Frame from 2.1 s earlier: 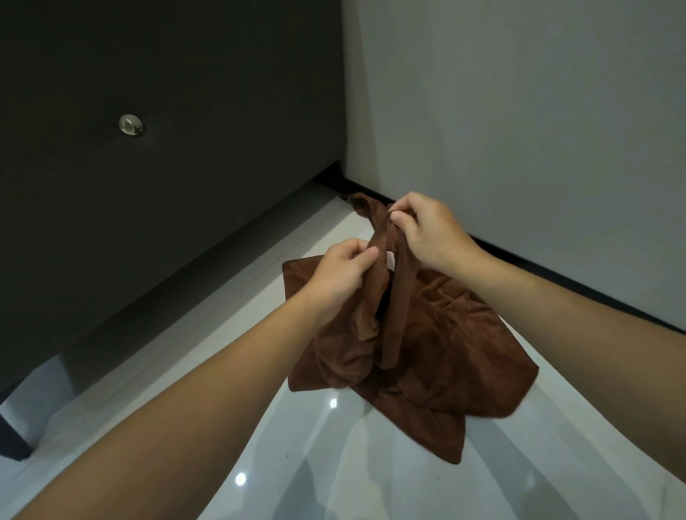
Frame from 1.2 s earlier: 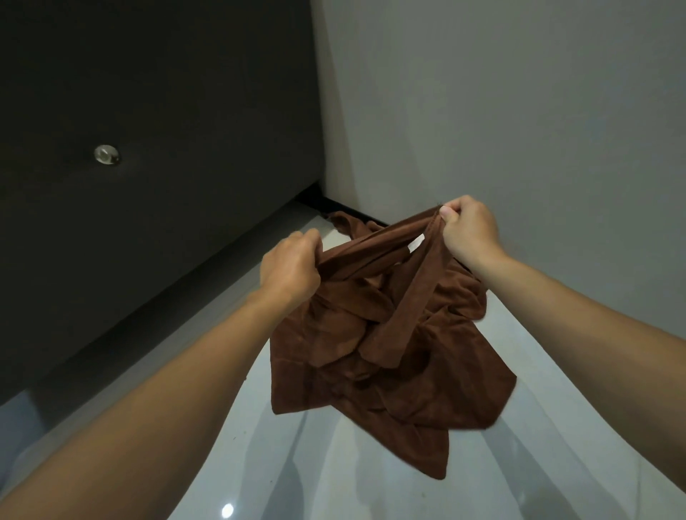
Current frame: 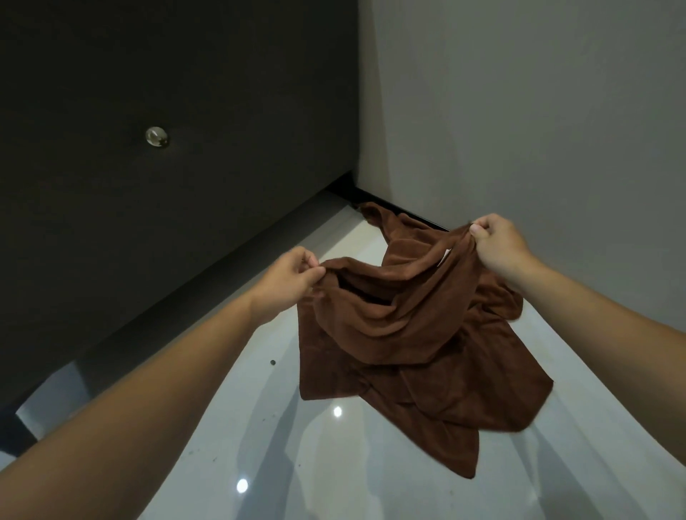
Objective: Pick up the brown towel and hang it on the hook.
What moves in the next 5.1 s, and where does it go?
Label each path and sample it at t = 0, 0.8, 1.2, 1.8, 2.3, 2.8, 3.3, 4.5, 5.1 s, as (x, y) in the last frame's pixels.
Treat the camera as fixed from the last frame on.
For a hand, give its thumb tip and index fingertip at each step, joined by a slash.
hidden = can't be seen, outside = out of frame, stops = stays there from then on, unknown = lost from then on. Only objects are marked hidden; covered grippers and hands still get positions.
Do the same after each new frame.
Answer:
brown towel with white tag: (394, 306) (412, 302) (415, 301) (413, 313) (413, 325) (416, 326) (419, 319) (390, 289) (385, 283)
left hand: (322, 267)/(319, 268) (323, 326)/(317, 319) (340, 280)/(332, 293) (328, 299)/(320, 297) (327, 318)/(327, 327) (332, 349)/(343, 348) (342, 341)/(333, 344) (297, 253)/(294, 255) (286, 215)/(282, 216)
right hand: (474, 223)/(470, 228) (505, 226)/(498, 231) (516, 232)/(508, 237) (530, 237)/(523, 243) (514, 235)/(508, 240) (510, 231)/(505, 235) (521, 226)/(515, 230) (519, 213)/(511, 215) (518, 215)/(508, 217)

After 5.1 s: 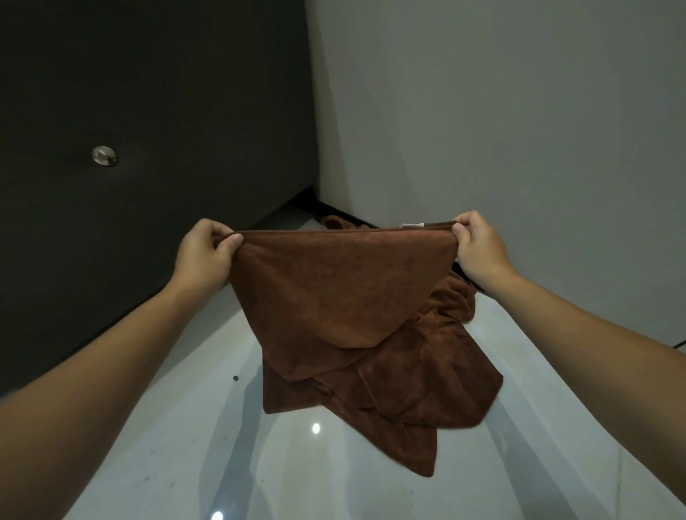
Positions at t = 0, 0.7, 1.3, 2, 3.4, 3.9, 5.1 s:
brown towel with white tag: (338, 292) (324, 315) (352, 292) (374, 265) (319, 258) (315, 257) (323, 262)
left hand: (237, 230)/(234, 230) (341, 244)/(325, 235) (322, 240)/(324, 249) (284, 265)/(284, 271) (214, 186)/(213, 181) (204, 187)/(204, 184) (191, 186)/(181, 170)
right hand: (457, 224)/(449, 226) (342, 249)/(332, 246) (361, 239)/(356, 231) (469, 169)/(462, 172) (423, 184)/(417, 183) (424, 182)/(419, 181) (444, 173)/(439, 175)

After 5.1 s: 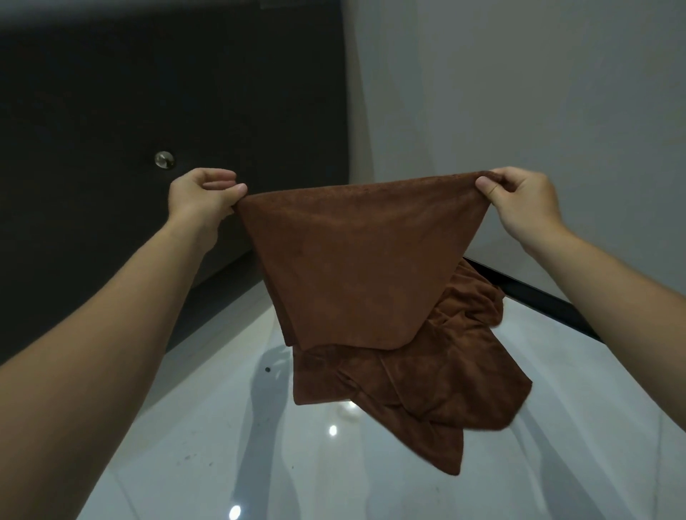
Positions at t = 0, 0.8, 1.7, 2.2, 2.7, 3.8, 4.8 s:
brown towel with white tag: (359, 259) (379, 263) (436, 341) (453, 347) (420, 277) (344, 256) hidden
left hand: (243, 187)/(233, 173) (266, 223)/(283, 213) (393, 302)/(391, 310) (423, 307)/(406, 299) (360, 217)/(362, 215) (243, 193)/(249, 181) unknown
right hand: (479, 176)/(474, 178) (485, 183)/(480, 186) (511, 352)/(512, 357) (507, 354)/(510, 358) (518, 251)/(513, 253) (466, 185)/(460, 191) unknown

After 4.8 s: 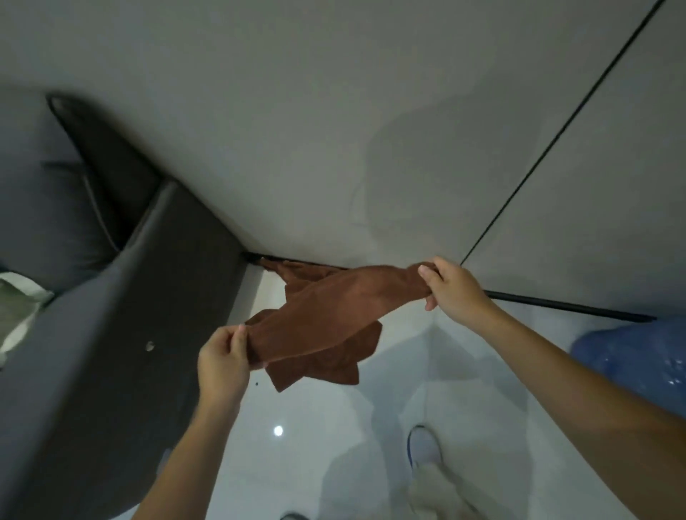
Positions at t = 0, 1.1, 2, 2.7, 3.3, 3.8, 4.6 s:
brown towel with white tag: (334, 309) outside hidden hidden hidden hidden hidden
left hand: (240, 326)/(254, 332) outside unknown

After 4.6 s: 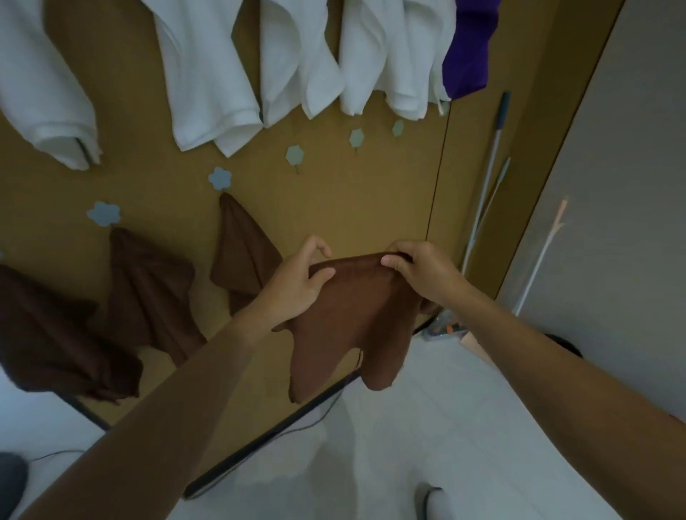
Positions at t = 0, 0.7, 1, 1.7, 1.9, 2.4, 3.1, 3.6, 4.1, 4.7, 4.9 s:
brown towel with white tag: (352, 316) (339, 224) (311, 211) (316, 222) (313, 224) (314, 224) (310, 226) (310, 226) hidden hidden hidden
left hand: (333, 264)/(331, 261) (307, 184)/(314, 183) (282, 169)/(288, 164) (305, 187)/(291, 180) (300, 195)/(291, 198) (303, 207)/(293, 202) (322, 232)/(292, 216) (274, 386)/(210, 388) unknown
right hand: (383, 256)/(382, 265) (341, 183)/(334, 181) (313, 163)/(306, 162) (307, 182)/(303, 176) (310, 189)/(314, 186) (313, 197)/(313, 191) (327, 230)/(319, 193) (281, 378)/(242, 339) unknown

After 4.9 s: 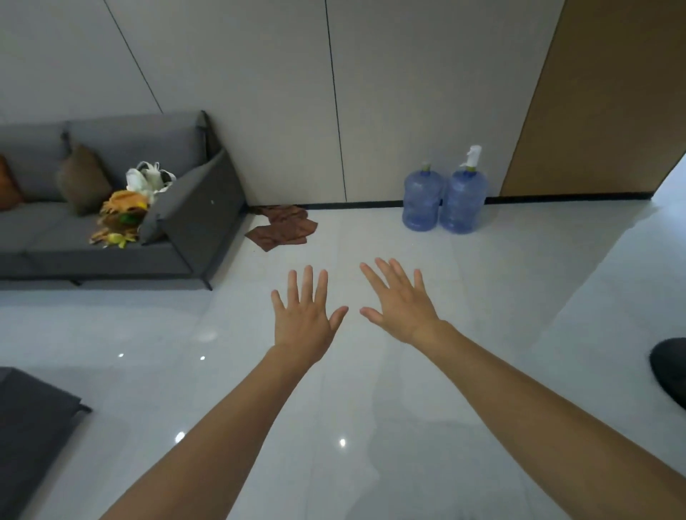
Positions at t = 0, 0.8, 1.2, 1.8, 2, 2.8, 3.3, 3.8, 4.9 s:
brown towel: (282, 232) (282, 232) (282, 232) (282, 232) (282, 232) (282, 232) (286, 231) (289, 222) (288, 218)
left hand: (346, 304)/(323, 267) (277, 168)/(264, 156) (270, 147)/(259, 141) (268, 135)/(260, 132) (268, 137)/(261, 137) (297, 224)/(289, 220) (292, 233)/(293, 234) (286, 211)/(286, 213) (286, 204)/(286, 206)
right hand: (359, 305)/(364, 259) (291, 170)/(292, 147) (283, 151)/(283, 134) (278, 138)/(277, 126) (275, 141)/(274, 132) (300, 219)/(298, 212) (301, 228)/(296, 222) (291, 214)/(287, 212) (290, 206)/(291, 206)

